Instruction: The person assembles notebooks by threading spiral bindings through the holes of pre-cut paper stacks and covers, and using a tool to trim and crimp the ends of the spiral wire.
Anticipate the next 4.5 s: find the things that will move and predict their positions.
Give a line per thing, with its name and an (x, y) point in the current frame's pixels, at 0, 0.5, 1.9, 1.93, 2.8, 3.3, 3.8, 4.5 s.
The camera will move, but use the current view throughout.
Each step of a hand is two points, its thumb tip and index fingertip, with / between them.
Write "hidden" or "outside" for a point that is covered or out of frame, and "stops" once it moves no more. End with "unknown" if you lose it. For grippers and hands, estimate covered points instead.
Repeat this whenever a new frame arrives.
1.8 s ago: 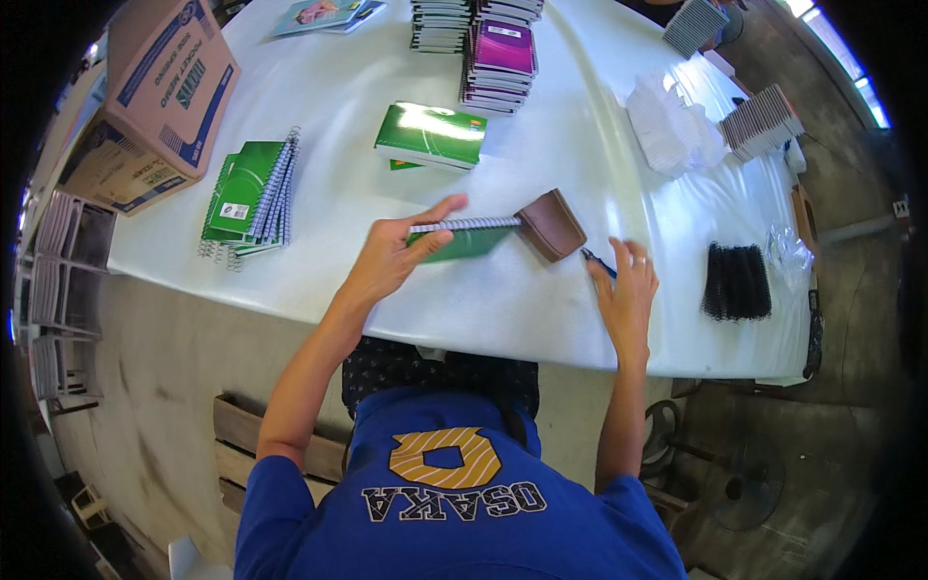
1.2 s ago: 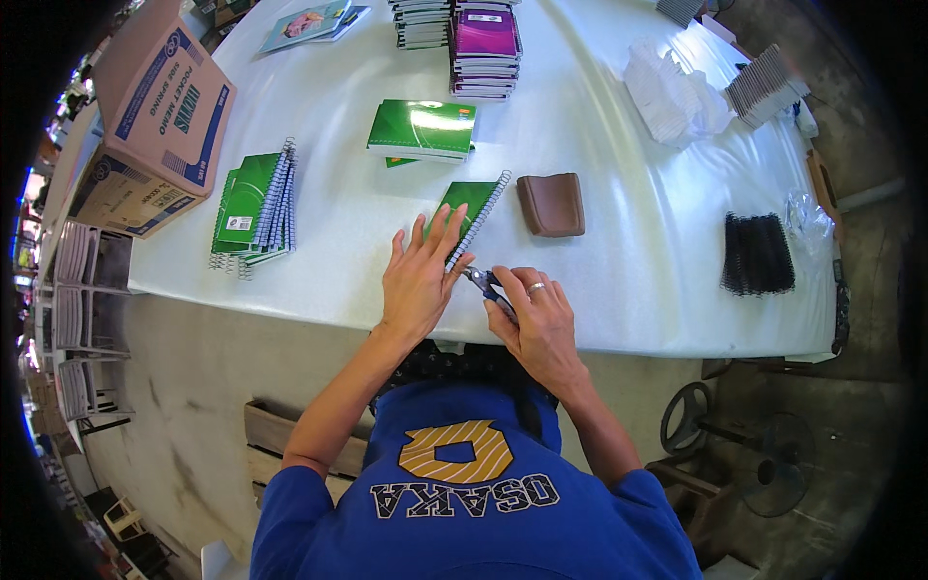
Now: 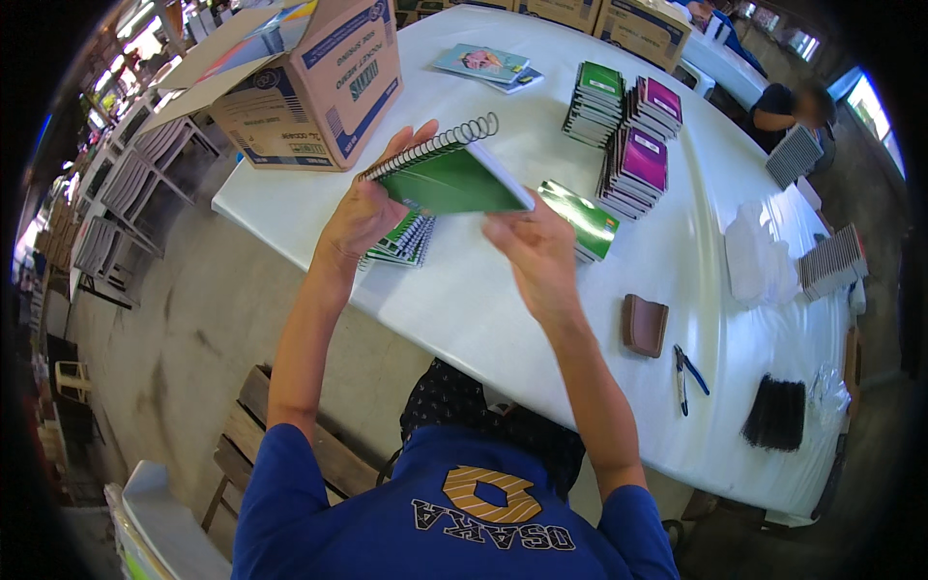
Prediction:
green pocket notebook: (447, 178) (393, 202) (396, 195) stops
green pocket notebook: (580, 219) (549, 208) (567, 345) (566, 346) (574, 354) (577, 349) (569, 344) (560, 341)
black spiral coil: hidden hidden hidden hidden hidden (757, 384) (631, 364) (610, 361)
left hand: (358, 182)/(415, 128) (368, 191)/(367, 164) (526, 351)/(562, 320) (530, 350)/(565, 314) (573, 362)/(596, 337) (573, 354)/(597, 325) (577, 353)/(601, 319) (580, 357)/(604, 322)
right hand: (476, 239)/(486, 183) (554, 201)/(563, 195) (556, 361)/(568, 342) (553, 359)/(566, 342) (755, 376)/(767, 380) (764, 374)/(768, 372) (626, 362)/(631, 354) (603, 370)/(611, 361)

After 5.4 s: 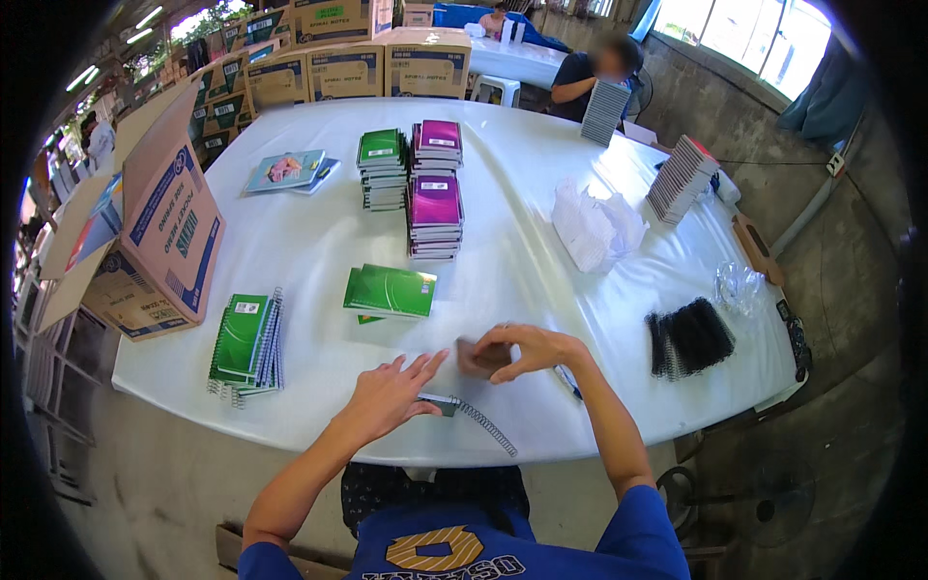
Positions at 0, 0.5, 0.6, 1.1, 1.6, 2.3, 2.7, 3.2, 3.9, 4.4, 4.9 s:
blue-handled cutting pliers: (567, 381) (567, 381) (567, 381) (567, 381) (567, 381) (567, 381) (567, 381) (567, 381) (567, 381) (567, 381) (544, 357)
brown leather pad: (483, 357) (474, 377) (461, 376) (455, 374) (465, 346) (491, 331) (491, 331) (484, 331) (440, 384) (441, 372) (463, 333)
green pocket notebook: (429, 405) (429, 396) (429, 395) (431, 392) (429, 385) (422, 379) (424, 381) (419, 405) (431, 400) (438, 397) (412, 378)
black spiral coil: (484, 423) (493, 404) (477, 392) (468, 398) (460, 376) (447, 366) (451, 366) (466, 410) (461, 402) (452, 394) (428, 369)
left hand: (442, 412)/(446, 347) (436, 408)/(432, 338) (434, 405)/(430, 336) (427, 400)/(428, 335) (419, 393)/(416, 344) (406, 392)/(410, 356) (408, 395)/(414, 359) (413, 418)/(434, 389) (430, 408)/(399, 336) (430, 402)/(396, 334) (422, 394)/(422, 357)
right hand: (500, 376)/(488, 346) (495, 379)/(458, 368) (478, 385)/(451, 368) (463, 386)/(445, 368) (467, 362)/(459, 340) (544, 197)/(565, 187) (531, 139)/(550, 132) (497, 376)/(492, 347) (461, 391)/(433, 374) (457, 383)/(435, 363) (536, 370)/(541, 342)

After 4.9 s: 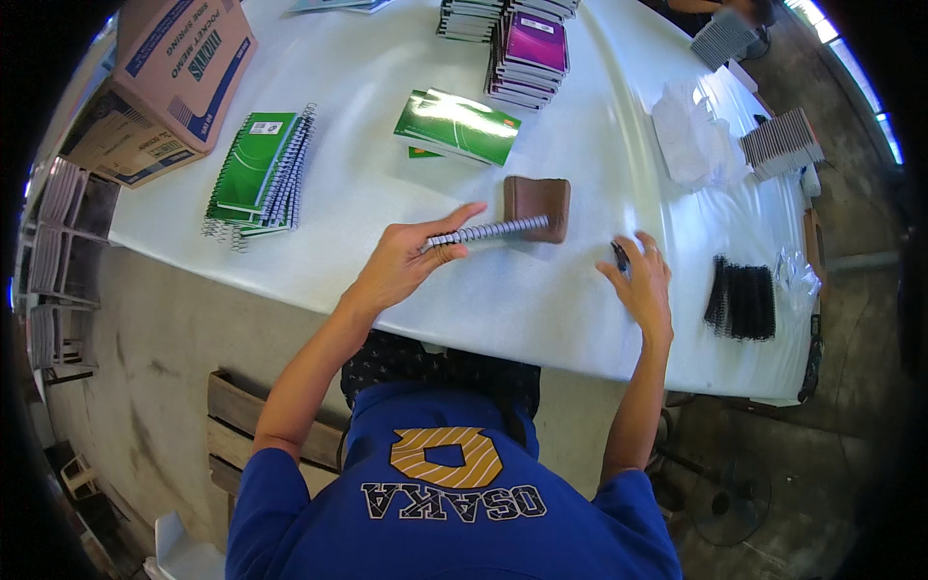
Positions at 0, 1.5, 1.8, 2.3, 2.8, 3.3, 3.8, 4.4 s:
blue-handled cutting pliers: (621, 258) (583, 262) (608, 274) stops
green pocket notebook: (464, 238) (251, 110) (249, 149) (242, 156) stops
green pocket notebook: (463, 128) (463, 128) (463, 128) (484, 118) (475, 274) (471, 269) (478, 272) (481, 268)
black spiral coil: (486, 231) (262, 93) (270, 157) stops
black spiral coil: hidden hidden hidden hidden hidden hidden (708, 266) (568, 270)
left hand: (473, 262)/(480, 214) (238, 143)/(242, 98) (259, 187)/(260, 139) (431, 211)/(391, 162) (440, 284)/(468, 256) (510, 275)/(536, 239) (507, 285)/(534, 244) (520, 280)/(542, 234)
right hand: (599, 267)/(611, 237) (590, 266)/(594, 241) (509, 135)/(530, 113) (498, 157)/(503, 157) (486, 290)/(495, 273) (569, 259)/(586, 242) (711, 264)/(715, 274) (551, 274)/(551, 258)

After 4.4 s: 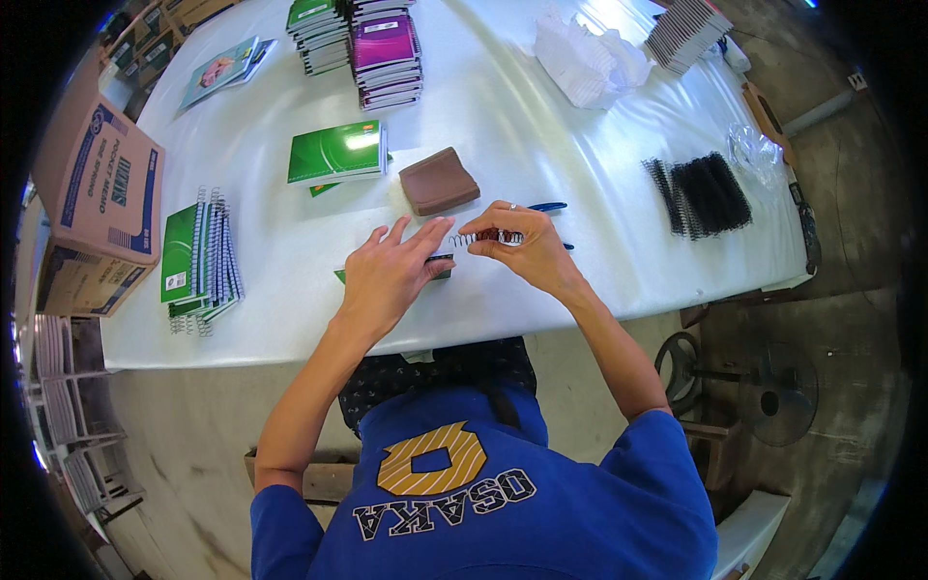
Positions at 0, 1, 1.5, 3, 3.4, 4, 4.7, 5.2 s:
blue-handled cutting pliers: (548, 217) (548, 217) (548, 217) (548, 217) (548, 217) (548, 217) (524, 226) (490, 266)
brown leather pad: (439, 181) (436, 182) (465, 235) (430, 220) (435, 228) (411, 233) (440, 188) (440, 188)
green pocket notebook: (406, 270) (402, 276) (413, 268) (405, 256) (408, 260) (412, 258) (407, 246) (402, 248)
black spiral coil: (486, 238) (500, 271) (492, 263) (445, 239) (436, 247) (418, 253) (408, 225) (404, 231)
left hand: (447, 266)/(448, 215) (452, 289)/(464, 250) (431, 271)/(419, 187) (403, 262)/(362, 175) (409, 265)/(340, 188) (401, 262)/(338, 197) (399, 255)/(400, 213) (390, 258)/(383, 214)
right hand: (470, 249)/(464, 233) (456, 193)/(475, 184) (477, 236)/(455, 231) (442, 224)/(425, 214) (455, 216)/(423, 219) (429, 229)/(400, 226) (533, 247)/(536, 221) (498, 269)/(507, 246)

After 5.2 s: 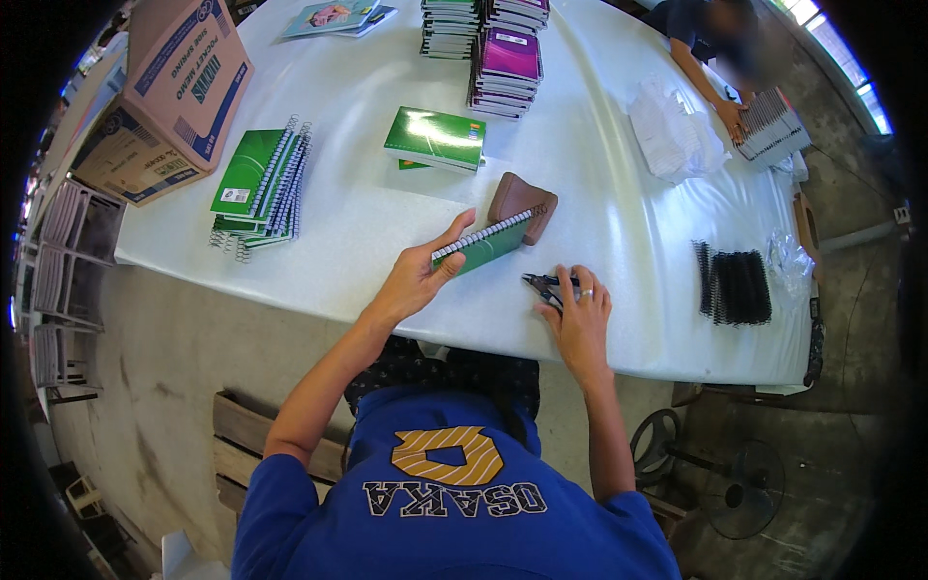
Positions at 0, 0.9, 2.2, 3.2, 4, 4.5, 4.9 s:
blue-handled cutting pliers: (548, 290) (483, 308) (576, 274) stops
green pocket notebook: (480, 246) (464, 227) (250, 180) (246, 170) stops
green pocket notebook: (435, 136) (435, 136) (406, 132) (478, 268) (465, 263) (470, 262) (455, 261)
black spiral coil: (487, 232) (477, 228) (221, 191) (223, 173) stops
black spiral coil: hidden hidden hidden hidden hidden (695, 261) (537, 254)
left hand: (466, 251)/(468, 210) (437, 257)/(470, 208) (240, 166)/(243, 147) (451, 284)/(474, 247) (482, 267)/(501, 234) (477, 264)/(502, 226) (486, 267)/(503, 227)
right hand: (547, 296)/(562, 277) (482, 299)/(471, 312) (403, 120)/(407, 103) (482, 275)/(503, 251) (687, 242)/(697, 237) (707, 246)/(710, 245) (527, 261)/(522, 243)

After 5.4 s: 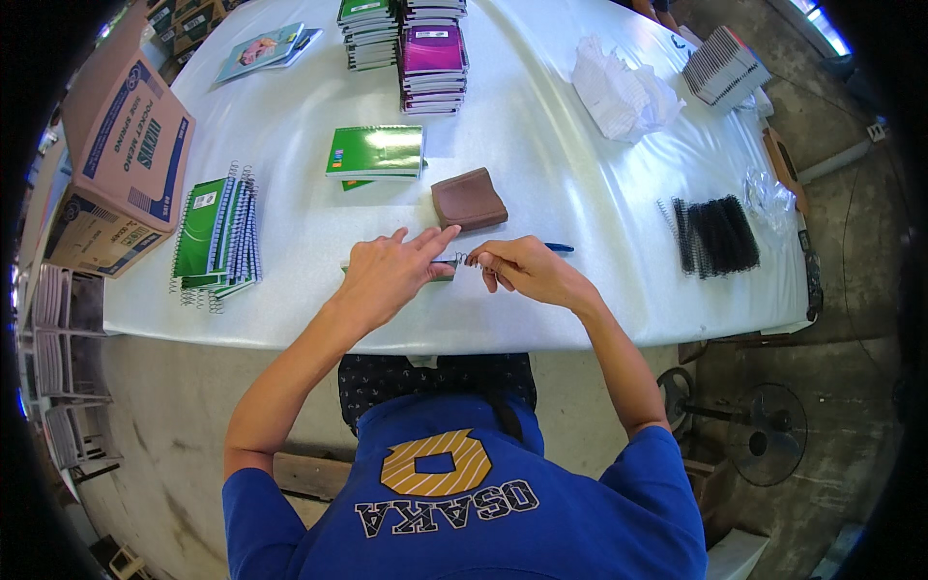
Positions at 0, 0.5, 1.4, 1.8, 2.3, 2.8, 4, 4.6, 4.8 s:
blue-handled cutting pliers: (557, 248) (557, 248) (557, 248) (557, 248) (557, 248) (557, 248) (557, 248) (478, 292) (451, 295)
brown leather pad: (468, 200) (468, 200) (483, 203) (467, 242) (458, 233) (451, 229) (465, 197) stops
green pocket notebook: (413, 271) (411, 271) (420, 281) (423, 263) (424, 259) (415, 257) (420, 261) (409, 233) (408, 233)
black spiral coil: (486, 262) (473, 265) (502, 291) (479, 261) (481, 255) (445, 250) (432, 249) (431, 234) (428, 235)
left hand: (447, 272)/(457, 224) (449, 279)/(465, 230) (453, 290)/(473, 218) (434, 278)/(430, 189) (418, 261)/(421, 187) (416, 256)/(353, 180) (403, 259)/(414, 218) (430, 273)/(417, 229) (426, 268)/(410, 223)
right hand: (483, 271)/(471, 259) (475, 270)/(476, 256) (480, 229)/(479, 202) (471, 254)/(447, 239) (483, 234)/(444, 227) (499, 224)/(438, 218) (448, 256)/(449, 231) (488, 307)/(494, 272) (454, 313)/(457, 276)

